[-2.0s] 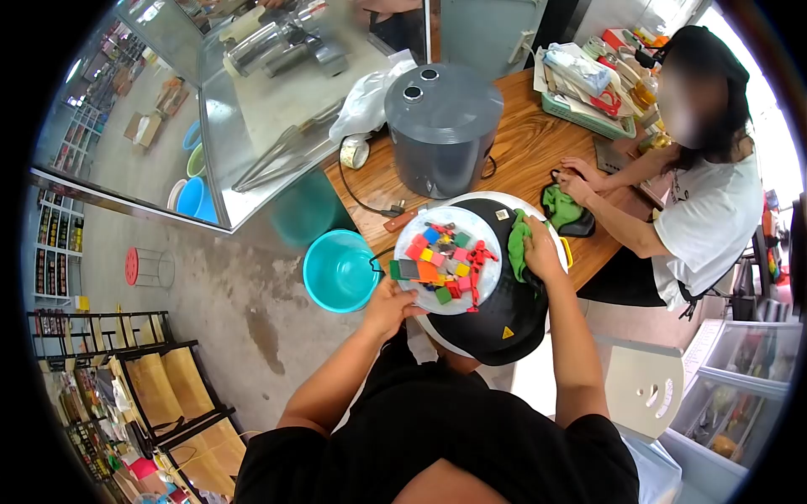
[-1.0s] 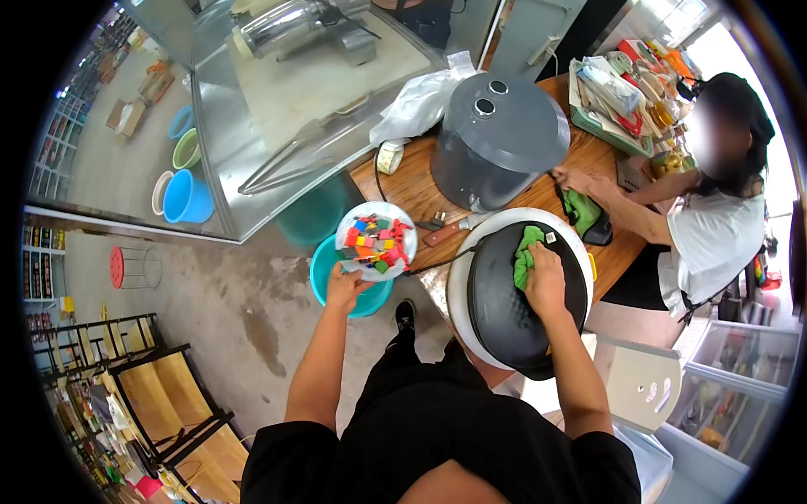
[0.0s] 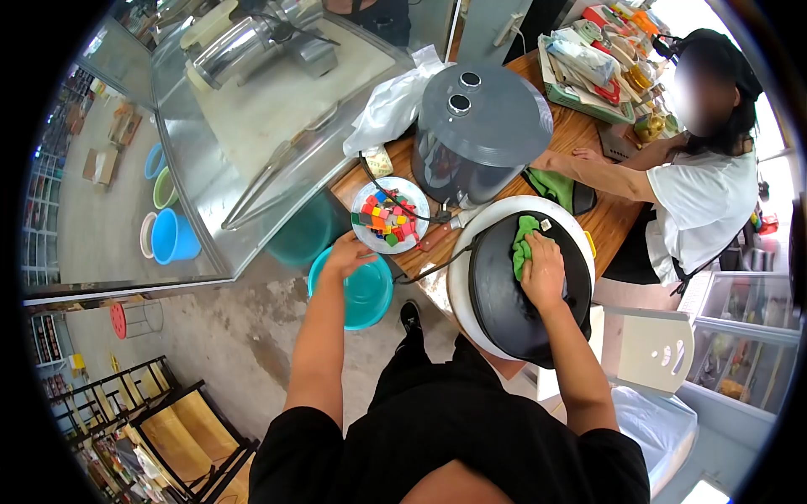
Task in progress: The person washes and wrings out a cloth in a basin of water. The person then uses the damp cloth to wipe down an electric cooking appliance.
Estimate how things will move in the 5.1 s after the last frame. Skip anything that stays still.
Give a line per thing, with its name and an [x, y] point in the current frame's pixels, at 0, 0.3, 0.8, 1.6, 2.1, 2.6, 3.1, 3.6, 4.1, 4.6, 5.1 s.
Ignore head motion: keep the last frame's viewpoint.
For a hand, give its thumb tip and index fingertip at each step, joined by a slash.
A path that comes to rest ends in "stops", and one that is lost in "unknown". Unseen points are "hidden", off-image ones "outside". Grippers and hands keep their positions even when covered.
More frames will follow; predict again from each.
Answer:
roll of clear tape: [377, 161] [377, 161] [377, 161] [375, 172] [377, 174] [363, 186] [364, 202] [339, 219] [365, 233] [380, 211] [390, 205]
white plastic bag: [390, 110] [390, 110] [387, 115] [383, 121] [386, 124] [391, 123] [393, 118] [397, 119] [393, 129] stops
black power cord with plug: [393, 199] [393, 199] [393, 199] [393, 199] [393, 199] [393, 199] [393, 199] [393, 199] [403, 209] [401, 209] [395, 220]
left hand: [366, 241]/[367, 230] [349, 167]/[346, 164] [346, 173]/[350, 172] [368, 188]/[369, 186] [366, 186]/[368, 171] [356, 187]/[356, 177] [353, 192]/[350, 183] [327, 208]/[325, 201] [353, 225]/[348, 219] [356, 217]/[345, 211] [370, 244]/[364, 226]
right hand: [531, 262]/[531, 236] [531, 261]/[530, 237] [530, 261]/[531, 236] [530, 260]/[531, 236] [529, 260]/[532, 238] [524, 250]/[540, 220] [372, 164]/[379, 171] [377, 166]/[382, 172] [413, 211]/[412, 207] [415, 225]/[418, 220] [418, 240]/[418, 235]

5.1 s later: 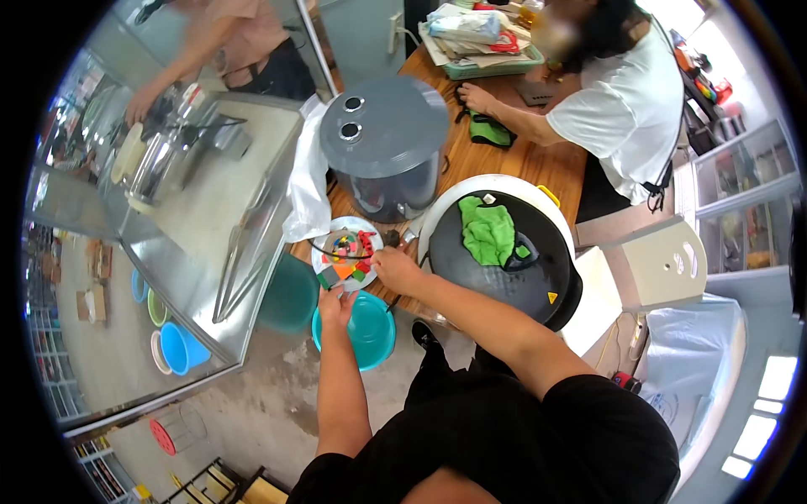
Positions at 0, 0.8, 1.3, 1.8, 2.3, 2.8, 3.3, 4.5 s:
white plate of colorful blocks: [347, 255] [331, 325] [390, 310] [502, 277] [535, 176] [480, 71] [526, 55] [531, 48]
roll of clear tape: [343, 246] [328, 321] [386, 306] [511, 265] [545, 163] [484, 64] [530, 51] [534, 44]
left hand: [341, 287]/[331, 273] [328, 356]/[317, 343] [365, 349]/[356, 326] [461, 324]/[458, 299] [495, 326]/[491, 302] [530, 308]/[525, 291] [517, 301]/[511, 288] [514, 276]/[509, 268]
right hand: [376, 267]/[375, 262] [432, 323]/[428, 318] [443, 324]/[431, 323] [549, 300]/[535, 290] [570, 206]/[559, 196] [491, 92]/[485, 83] [521, 69]/[525, 70] [542, 58]/[538, 60]

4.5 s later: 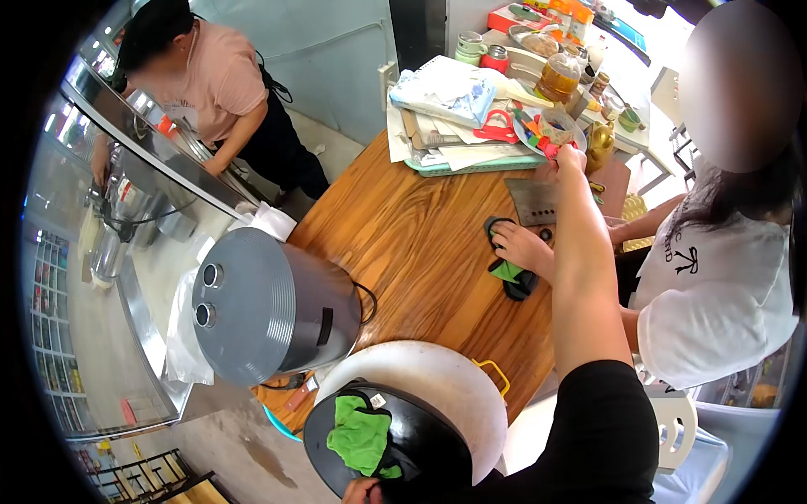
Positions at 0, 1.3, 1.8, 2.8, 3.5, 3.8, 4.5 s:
white plate of colorful blocks: [550, 132] [521, 123] [517, 131] [496, 177] stops
green and gray cloth: [359, 433] [359, 433] [359, 433] [321, 415] [367, 393] [308, 454] [481, 466]
roll of clear tape: [556, 126] [529, 115] hidden hidden hidden hidden hidden
left hand: [378, 489]/[375, 480] [383, 492]/[380, 484] [373, 496]/[375, 489] [352, 496]/[319, 469] [352, 499]/[322, 470] [350, 499]/[323, 470] [345, 501]/[321, 476]
right hand: [563, 150]/[559, 151] [537, 141]/[549, 141] [481, 142]/[500, 137] [331, 454]/[309, 437] [362, 417]/[350, 401] [321, 480]/[310, 474] [484, 486]/[486, 470]

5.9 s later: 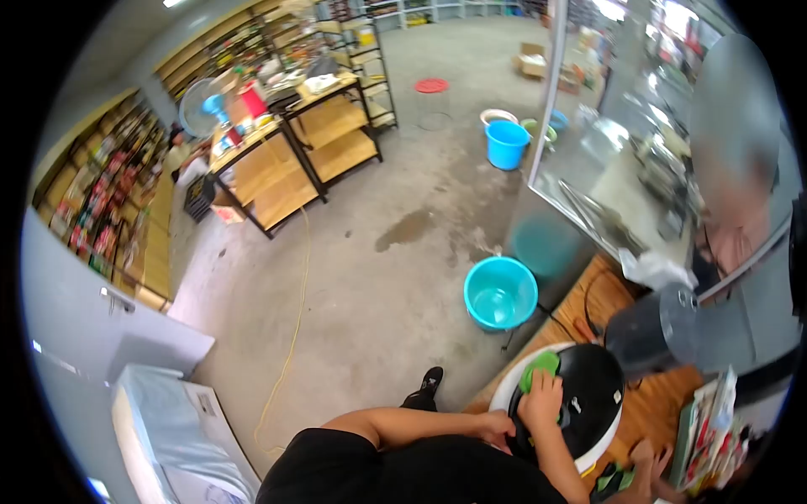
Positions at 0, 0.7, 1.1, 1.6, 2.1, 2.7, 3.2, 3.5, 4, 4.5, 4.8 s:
green and gray cloth: [540, 370] [515, 414] [547, 457] [531, 402] [532, 450] [533, 453] [603, 446] [561, 428] [619, 365] [545, 457] [532, 442]
left hand: [508, 438]/[509, 437] [512, 436]/[525, 424] [510, 436]/[520, 419] [528, 384]/[517, 376] [529, 381]/[526, 366] [529, 382]/[529, 369] [527, 384]/[534, 361] [521, 443]/[545, 414] [517, 442]/[541, 415] [518, 399]/[539, 388] [519, 413]/[514, 420]
right hand: [530, 395]/[539, 372] [520, 429]/[516, 417] [545, 465]/[541, 460] [531, 416]/[531, 405] [536, 460]/[534, 455] [513, 427]/[513, 423] [605, 453]/[608, 448] [547, 451]/[560, 433] [602, 376]/[610, 364] [552, 471]/[550, 458] [529, 465]/[533, 449]

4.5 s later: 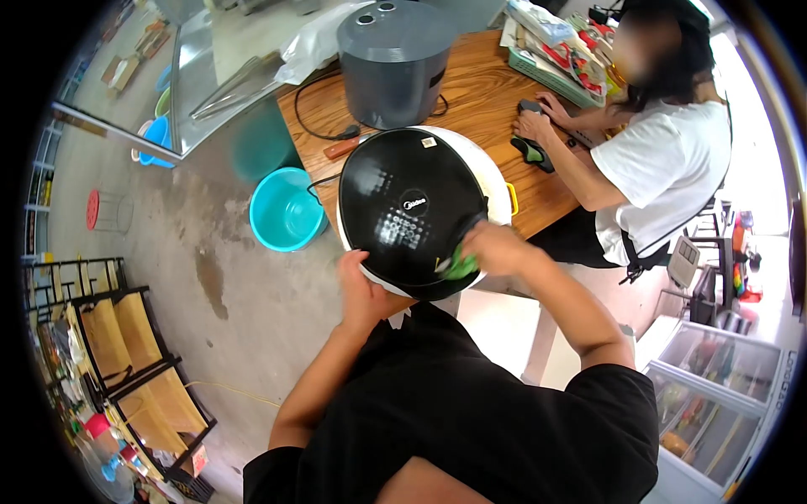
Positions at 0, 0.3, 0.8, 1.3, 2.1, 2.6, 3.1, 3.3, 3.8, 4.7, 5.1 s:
green and gray cloth: [462, 261] [430, 282] [503, 240] [492, 224] [469, 166] [398, 286] [435, 128] [458, 130] [480, 224] [517, 203] [484, 239]
round black electric griddle: [412, 210] [413, 211] [412, 210] [404, 187] [347, 173] [357, 167] [400, 199] [409, 192] [414, 187] [420, 189] [419, 191]
left hand: [371, 279]/[365, 253] [395, 273]/[403, 275] [403, 275]/[408, 265] [363, 241]/[381, 237] [292, 230]/[313, 220] [305, 223]/[329, 213] [352, 246]/[372, 246] [363, 234]/[386, 235] [384, 229]/[405, 232] [402, 240]/[419, 242] [404, 244]/[423, 244]
right hand: [484, 258]/[467, 255] [459, 293]/[439, 285] [521, 245]/[521, 225] [480, 234]/[495, 211] [463, 161]/[480, 150] [385, 290]/[371, 279] [454, 127]/[440, 128] [474, 135]/[459, 136] [449, 258]/[468, 227] [523, 205]/[514, 192] [461, 273]/[469, 247]

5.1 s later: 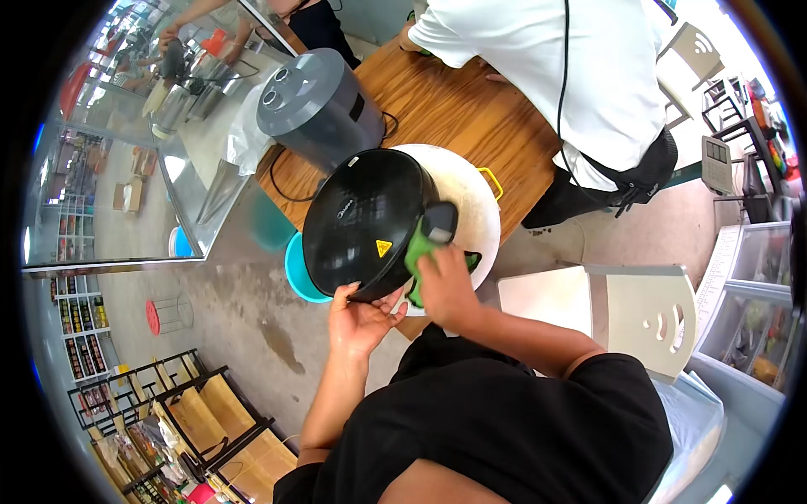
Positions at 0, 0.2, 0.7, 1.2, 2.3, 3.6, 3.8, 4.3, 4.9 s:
green and gray cloth: [432, 249] [404, 296] [491, 244] [480, 241] [385, 166] [455, 284] [449, 328] [478, 249] [327, 296]
round black electric griddle: [369, 226] [372, 221] [383, 245] [382, 251] [380, 248] [380, 248] [380, 248] [381, 249] [339, 265]
left hand: [356, 284]/[382, 274] [366, 279]/[383, 267] [387, 315]/[394, 297] [367, 318]/[353, 309] [434, 270]/[407, 241] [433, 265]/[407, 237] [432, 265]/[406, 237] [347, 284]/[328, 274] [319, 299]/[312, 282]
right hand: [422, 290]/[417, 264] [415, 327]/[403, 315] [502, 225]/[482, 219] [479, 238]/[477, 225] [386, 175]/[388, 174] [453, 283]/[448, 285] [462, 295]/[452, 301] [496, 231]/[477, 231] [336, 315]/[327, 280]

